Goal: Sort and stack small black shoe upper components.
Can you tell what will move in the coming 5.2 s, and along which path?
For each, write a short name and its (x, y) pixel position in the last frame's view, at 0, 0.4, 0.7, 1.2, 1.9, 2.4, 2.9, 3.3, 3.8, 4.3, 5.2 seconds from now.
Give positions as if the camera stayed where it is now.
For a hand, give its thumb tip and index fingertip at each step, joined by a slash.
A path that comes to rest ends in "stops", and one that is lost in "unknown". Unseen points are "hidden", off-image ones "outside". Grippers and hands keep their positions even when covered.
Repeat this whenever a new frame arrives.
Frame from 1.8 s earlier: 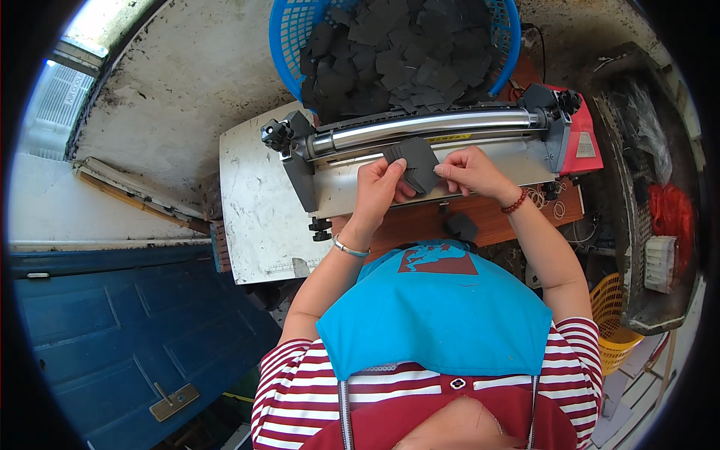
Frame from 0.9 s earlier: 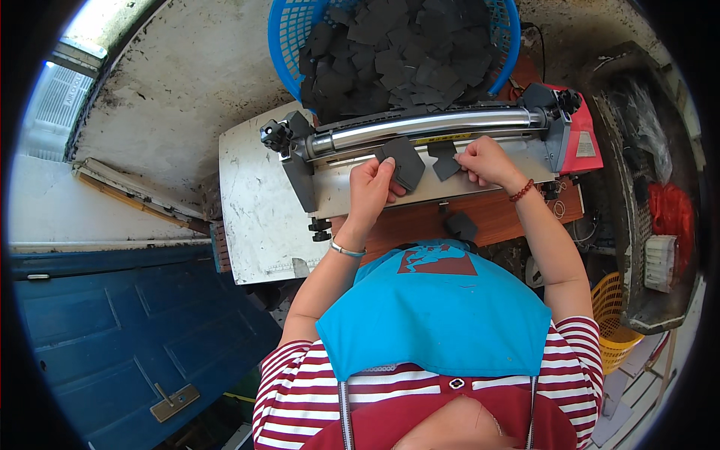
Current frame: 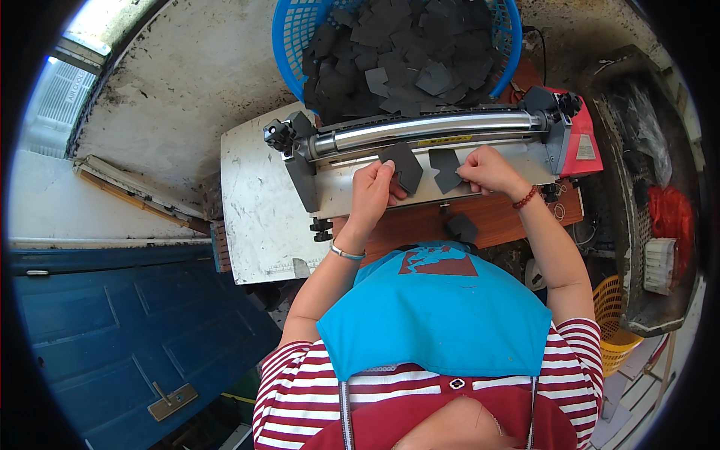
stack of black shoe pieces: (404, 166) (420, 171) (407, 169) (429, 169) hidden hidden hidden hidden hidden hidden hidden
stack of black shoe pieces: (460, 227) (460, 227) (460, 227) (460, 227) (460, 228) (454, 233) (468, 232) (474, 231) (465, 215) (437, 190) (403, 173)
left hand: (390, 163)/(401, 175) (405, 164)/(414, 178) (393, 163)/(404, 177) (403, 168)/(416, 175) (445, 248)/(445, 246) (446, 245)/(447, 251) (460, 232)/(461, 238) (474, 219)/(476, 221) (463, 205)/(469, 206) (428, 186)/(435, 188) (396, 169)/(403, 166)
right hand: (452, 170)/(465, 182) (435, 169)/(444, 183) (448, 162)/(458, 178) (440, 172)/(449, 186) (467, 233)/(476, 224) (461, 237)/(467, 230) (473, 236)/(470, 238) (488, 227)/(475, 232) (483, 214)/(470, 217) (476, 188)/(477, 201) (449, 157)/(464, 173)

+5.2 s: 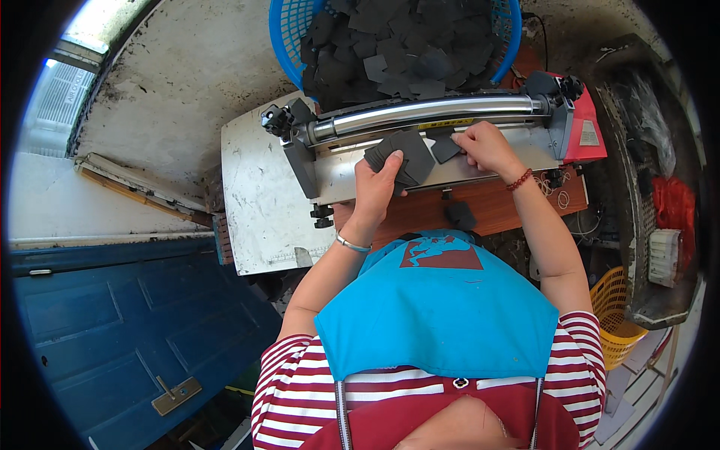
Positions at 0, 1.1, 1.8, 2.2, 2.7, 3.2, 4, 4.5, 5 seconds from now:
stack of black shoe pieces: (403, 156) (400, 153) (403, 155) (402, 154) (401, 154) (402, 154) (388, 152) (393, 157) (425, 164)
left hand: (396, 152)/(404, 150) (393, 149)/(402, 147) (393, 146)/(406, 148) (390, 145)/(404, 148) (390, 144)/(402, 147) (388, 142)/(405, 143) (377, 144)/(390, 145) (393, 144)/(408, 140) (414, 150)/(426, 155)
right hand: (450, 141)/(466, 157) (452, 148)/(464, 160) (439, 140)/(454, 157) (437, 155)/(448, 168) (448, 144)/(458, 157) (438, 157)/(447, 170) (456, 155)/(466, 169) (454, 148)/(465, 162) (439, 158)/(447, 172)

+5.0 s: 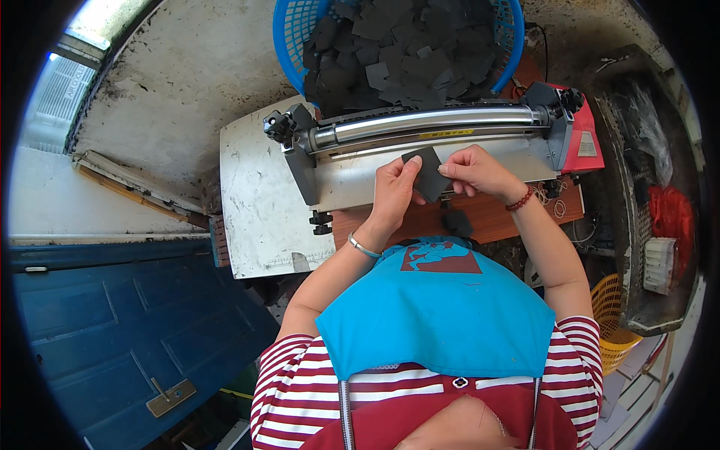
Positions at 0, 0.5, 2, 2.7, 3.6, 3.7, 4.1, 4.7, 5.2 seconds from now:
stack of black shoe pieces: (456, 222) (456, 222) (454, 225) (474, 222) (469, 205) (467, 197) (448, 171) (405, 165) (402, 161)
left hand: (415, 159)/(426, 164) (395, 163)/(410, 177) (445, 236)/(444, 240) (471, 231)/(467, 225) (474, 203)/(483, 195) (474, 196)/(481, 188) (451, 167)/(456, 163) (404, 160)/(413, 157) (400, 159)/(406, 151)
right hand: (440, 167)/(447, 181) (456, 153)/(463, 169) (456, 236)/(465, 224) (480, 232)/(476, 228) (488, 210)/(473, 208) (488, 202)/(473, 202) (473, 191)/(478, 181) (455, 156)/(465, 172) (437, 167)/(442, 182)

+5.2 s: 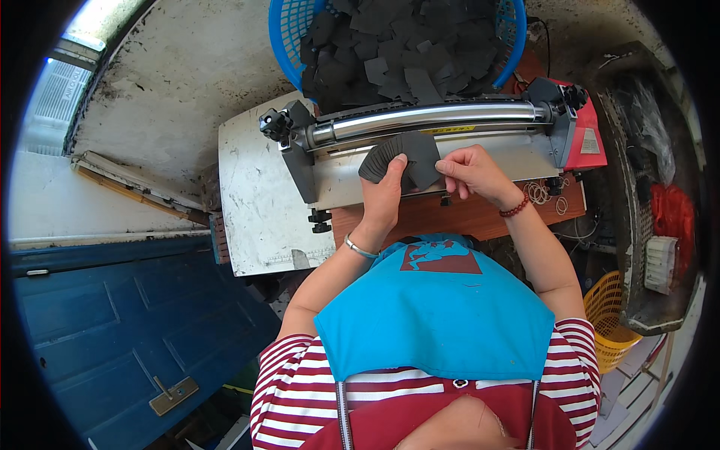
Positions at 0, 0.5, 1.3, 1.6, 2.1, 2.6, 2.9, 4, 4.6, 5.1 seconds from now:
stack of black shoe pieces: (402, 159) (390, 155) (396, 153) (385, 153) (391, 155) (386, 153) (397, 155) (406, 154) stops
right hand: (437, 165)/(443, 179) (441, 147)/(453, 165) (429, 164)/(439, 181) (449, 163)/(461, 179) (437, 161)/(451, 177) (446, 159)/(459, 177) (437, 159)/(450, 178) (436, 151)/(448, 170) (437, 165)/(447, 180) (444, 148)/(455, 167)

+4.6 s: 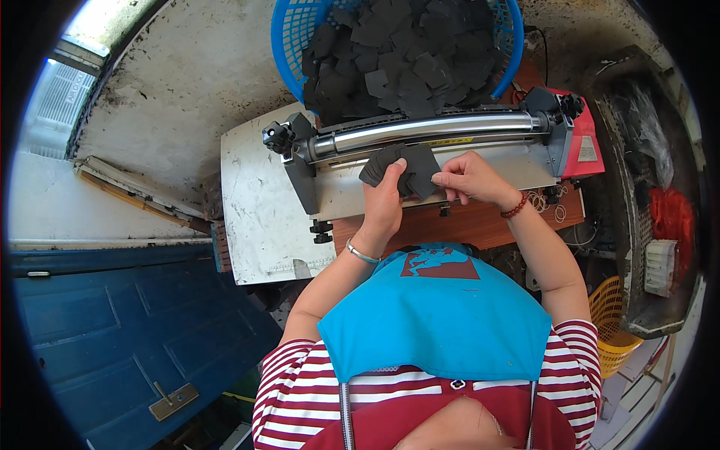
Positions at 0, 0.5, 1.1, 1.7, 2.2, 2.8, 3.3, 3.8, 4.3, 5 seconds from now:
stack of black shoe pieces: (402, 168) (407, 168) (412, 164) (403, 165) (397, 164) (409, 164) (400, 164) (402, 170) (426, 167) (432, 170)
left hand: (398, 161)/(404, 155) (409, 161)/(413, 156) (425, 162)/(426, 158) (407, 159)/(411, 157) (404, 154)/(412, 153) (413, 157)/(417, 154) (399, 156)/(404, 153) (405, 158)/(418, 156) (421, 160)/(435, 164) (417, 163)/(422, 181)
right hand: (436, 177)/(446, 190) (443, 159)/(454, 178) (444, 152)/(455, 173) (453, 171)/(464, 187) (444, 171)/(458, 188) (433, 174)/(441, 188) (448, 162)/(458, 181) (449, 162)/(460, 180) (440, 172)/(437, 183) (457, 168)/(459, 192)

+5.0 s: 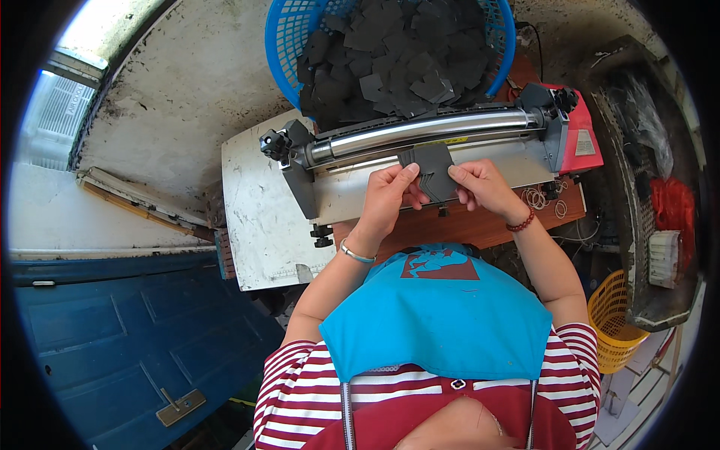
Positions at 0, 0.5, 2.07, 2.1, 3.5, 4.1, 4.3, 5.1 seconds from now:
stack of black shoe pieces: (428, 171) (421, 168) (415, 168) (411, 168) (437, 176) hidden hidden hidden
handful of black shoe pieces: hidden hidden hidden hidden hidden (413, 90) (408, 93) (442, 60)
left hand: (412, 165)/(418, 182) (402, 165)/(412, 180) (399, 167)/(409, 174) (396, 166)/(406, 172) (399, 172)/(410, 170) (402, 102)/(392, 90) (396, 102)/(376, 90) (439, 57)/(419, 34)
right hand: (452, 168)/(456, 192) (443, 156)/(450, 180) (450, 171)/(458, 188) (452, 173)/(462, 189) (448, 175)/(459, 190) (492, 192)/(489, 198) (514, 214)/(509, 220) (521, 219)/(515, 224)

